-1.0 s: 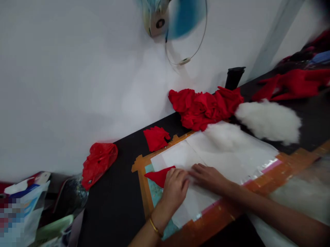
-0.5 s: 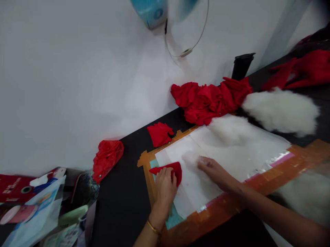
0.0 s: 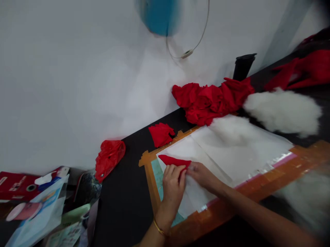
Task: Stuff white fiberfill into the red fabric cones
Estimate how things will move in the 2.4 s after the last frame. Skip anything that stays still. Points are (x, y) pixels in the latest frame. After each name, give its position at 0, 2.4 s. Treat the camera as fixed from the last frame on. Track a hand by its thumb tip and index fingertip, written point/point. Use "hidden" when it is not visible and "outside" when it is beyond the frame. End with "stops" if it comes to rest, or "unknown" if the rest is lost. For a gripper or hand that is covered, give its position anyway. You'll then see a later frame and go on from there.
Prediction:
red fabric cone: (175, 163) (166, 171)
white fiberfill tuft: (190, 169) (185, 175)
left hand: (184, 172)/(188, 168) (164, 164)/(163, 160)
right hand: (184, 171)/(182, 174) (175, 177)/(171, 168)

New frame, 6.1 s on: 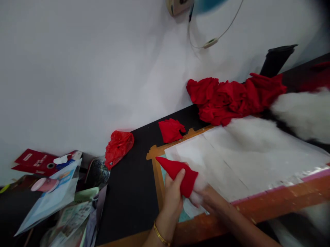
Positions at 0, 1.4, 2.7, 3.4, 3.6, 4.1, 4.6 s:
red fabric cone: (179, 174) (163, 164) (174, 166) (182, 168) (182, 168) (185, 171) (186, 169)
white fiberfill tuft: hidden (171, 163) hidden (183, 170) (182, 169) (191, 180) hidden
left hand: (184, 169)/(181, 165) (159, 158)/(161, 155) (168, 162)/(175, 158) (172, 167)/(172, 165) (178, 173)/(170, 166) (183, 180)/(176, 172) (195, 174)/(189, 165)

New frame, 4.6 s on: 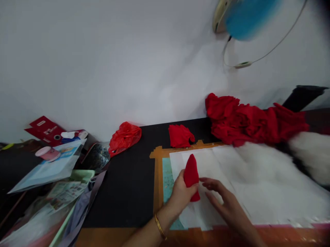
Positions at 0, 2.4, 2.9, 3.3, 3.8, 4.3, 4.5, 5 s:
red fabric cone: (192, 176) (223, 194) hidden hidden hidden hidden hidden hidden
red fabric cone: hidden hidden hidden hidden (183, 132) (190, 171) (191, 175) (197, 175)
right hand: (208, 190)/(202, 181) (224, 192)/(218, 185) unknown

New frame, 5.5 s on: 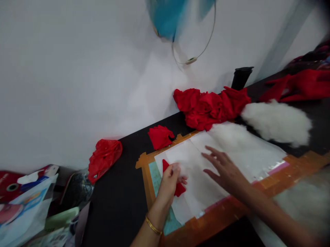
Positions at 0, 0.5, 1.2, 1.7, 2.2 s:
red fabric cone: (173, 178) (173, 178) (179, 177) (178, 179) (163, 185)
white fiberfill tuft: (180, 171) (197, 186) hidden hidden (177, 188)
left hand: (181, 166)/(181, 166) (178, 193)/(178, 185) (186, 178)/(189, 177) (189, 191)/(192, 190) (161, 172)/(161, 171)
right hand: (207, 167)/(202, 156) (203, 188)/(203, 188) (190, 177)/(190, 181) (189, 187)/(185, 185) (180, 191)/(174, 180)

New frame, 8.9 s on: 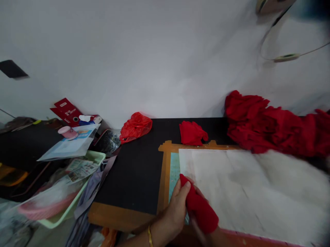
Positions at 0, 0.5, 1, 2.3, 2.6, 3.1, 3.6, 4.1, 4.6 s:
red fabric cone: (200, 206) (203, 193) (214, 181) (205, 172) stops
white fiberfill tuft: hidden hidden (281, 165) (223, 171) (220, 171) (223, 174) (221, 175) (218, 173) (217, 175)
left hand: (190, 182)/(192, 184) (187, 169)/(187, 169) (194, 163)/(189, 151) (215, 170)/(219, 171) (205, 167)/(207, 172) (206, 172)/(209, 177) (210, 175)/(211, 180) (199, 174)/(203, 178) (198, 173)/(201, 179)

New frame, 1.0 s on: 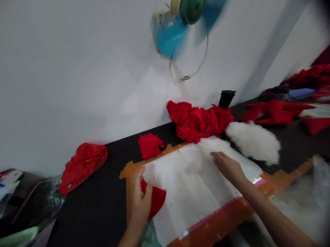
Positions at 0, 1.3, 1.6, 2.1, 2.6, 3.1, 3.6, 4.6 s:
red fabric cone: (154, 198) (145, 194) stops
white fiberfill tuft: (209, 149) (178, 173) (177, 175) (180, 175) (179, 177) (177, 177) (176, 179) (175, 181)
left hand: (151, 181)/(145, 170) (172, 176)/(176, 174) (165, 177)/(168, 181) (167, 181)/(171, 185) (171, 183)/(172, 188) (163, 186)/(167, 189) (161, 186)/(164, 191) (167, 183)/(170, 188)
right hand: (217, 159)/(212, 153) (188, 178)/(183, 167) (193, 172)/(188, 171) (197, 171)/(193, 172) (196, 183)/(184, 179) (193, 178)/(188, 180) (190, 181)/(185, 181) (189, 181)/(183, 180)

